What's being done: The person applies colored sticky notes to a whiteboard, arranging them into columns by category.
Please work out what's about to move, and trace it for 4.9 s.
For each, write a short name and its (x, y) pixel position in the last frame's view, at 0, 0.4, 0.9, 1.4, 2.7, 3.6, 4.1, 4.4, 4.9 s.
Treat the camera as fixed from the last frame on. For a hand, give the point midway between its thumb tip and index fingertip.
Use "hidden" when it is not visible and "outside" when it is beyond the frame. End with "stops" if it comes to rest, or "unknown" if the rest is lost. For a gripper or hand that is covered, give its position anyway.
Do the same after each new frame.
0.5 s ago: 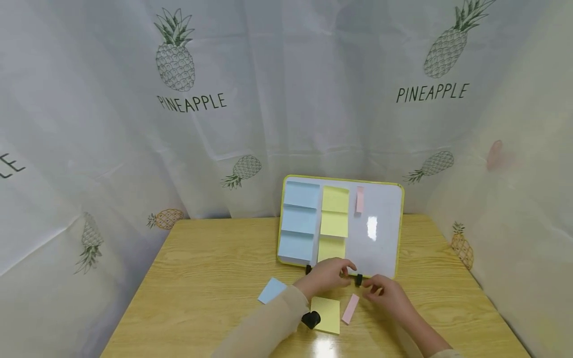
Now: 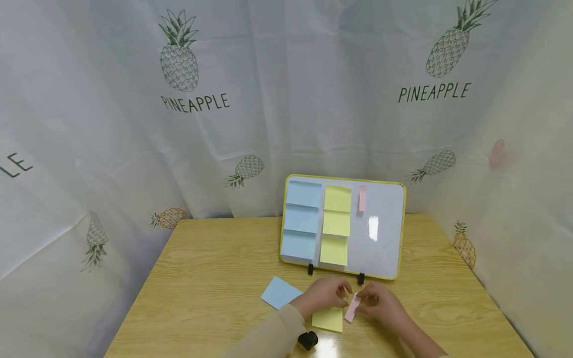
narrow pink sticky note: (353, 307) (353, 307) (353, 307) (354, 306) (360, 290) (362, 284) (362, 280) stops
left hand: (353, 305) (351, 315) (352, 319) (354, 317) (357, 314) (357, 310) stops
right hand: (359, 309) (355, 314) (355, 313) (357, 308) (363, 292) (365, 283) (366, 278) stops

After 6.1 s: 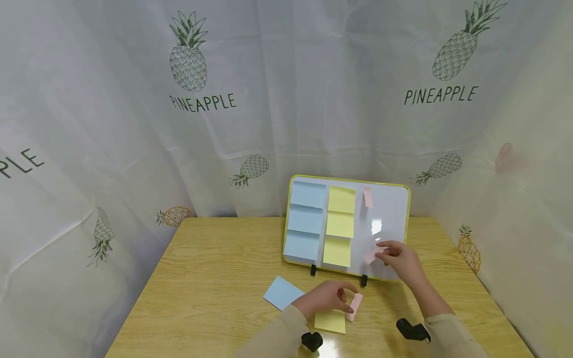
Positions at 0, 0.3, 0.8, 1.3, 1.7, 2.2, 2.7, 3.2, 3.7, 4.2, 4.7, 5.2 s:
narrow pink sticky note: (373, 256) (371, 246) (369, 234) (369, 223) (366, 223) stops
left hand: (360, 308) (360, 285) (361, 250) (362, 229) (364, 225) (365, 225) (365, 223) (365, 222) (367, 220) (370, 221) (377, 226) (372, 251)
right hand: (380, 253) (380, 243) (381, 235) (376, 233) (372, 232) (370, 233) (370, 234) (368, 234) (371, 251) (373, 280) (369, 302) (371, 304)

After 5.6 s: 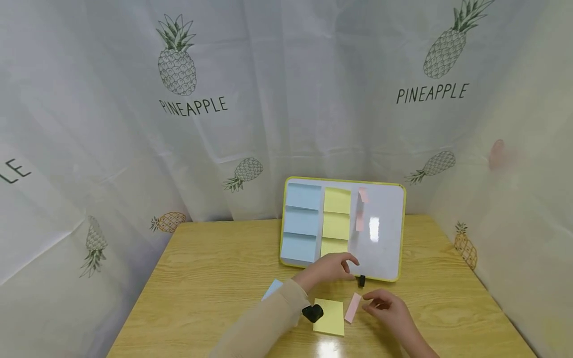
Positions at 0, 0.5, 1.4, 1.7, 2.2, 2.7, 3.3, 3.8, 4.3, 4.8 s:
narrow pink sticky note: (353, 307) (353, 307) (353, 307) (354, 306) (353, 304) (354, 303) (361, 293) (360, 290) (359, 289) (360, 285)
left hand: (361, 277) (352, 300) (351, 319) (352, 319) stops
right hand: (367, 307) (360, 311) (358, 312) (359, 311) (359, 308) (360, 305) (365, 301) (367, 289) (366, 285) (368, 280)

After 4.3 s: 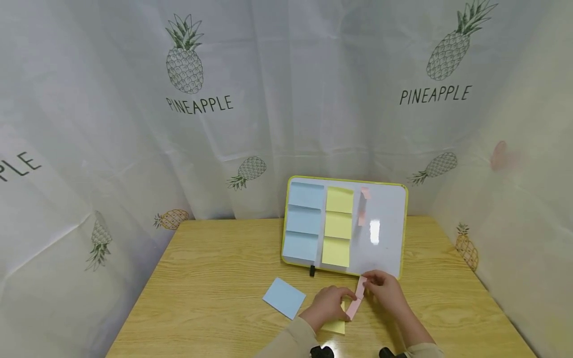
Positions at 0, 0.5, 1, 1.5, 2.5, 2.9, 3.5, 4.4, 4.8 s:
narrow pink sticky note: (361, 287) (362, 284) (363, 282) (364, 280) (368, 267) (365, 268) (364, 260) (362, 246) (363, 244)
left hand: (358, 315) (358, 315) (358, 315) (358, 315) (358, 315) (358, 315) (358, 315) (355, 269) (356, 248)
right hand: (368, 284) (369, 279) (371, 277) (371, 275) (375, 266) (372, 268) (371, 271) (367, 257) (367, 254)

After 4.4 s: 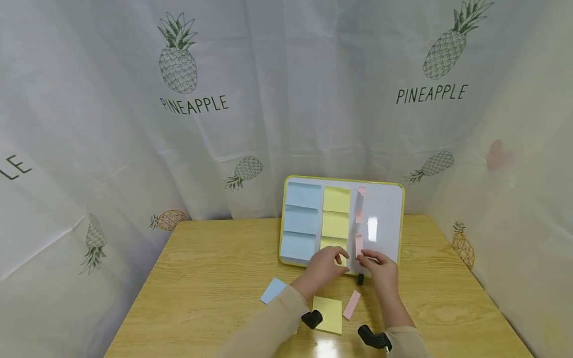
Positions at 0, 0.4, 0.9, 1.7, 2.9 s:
left hand: (352, 269) (353, 248) (353, 242) (354, 238) (360, 238)
right hand: (364, 257) (364, 254) (363, 253) (361, 254) (372, 277)

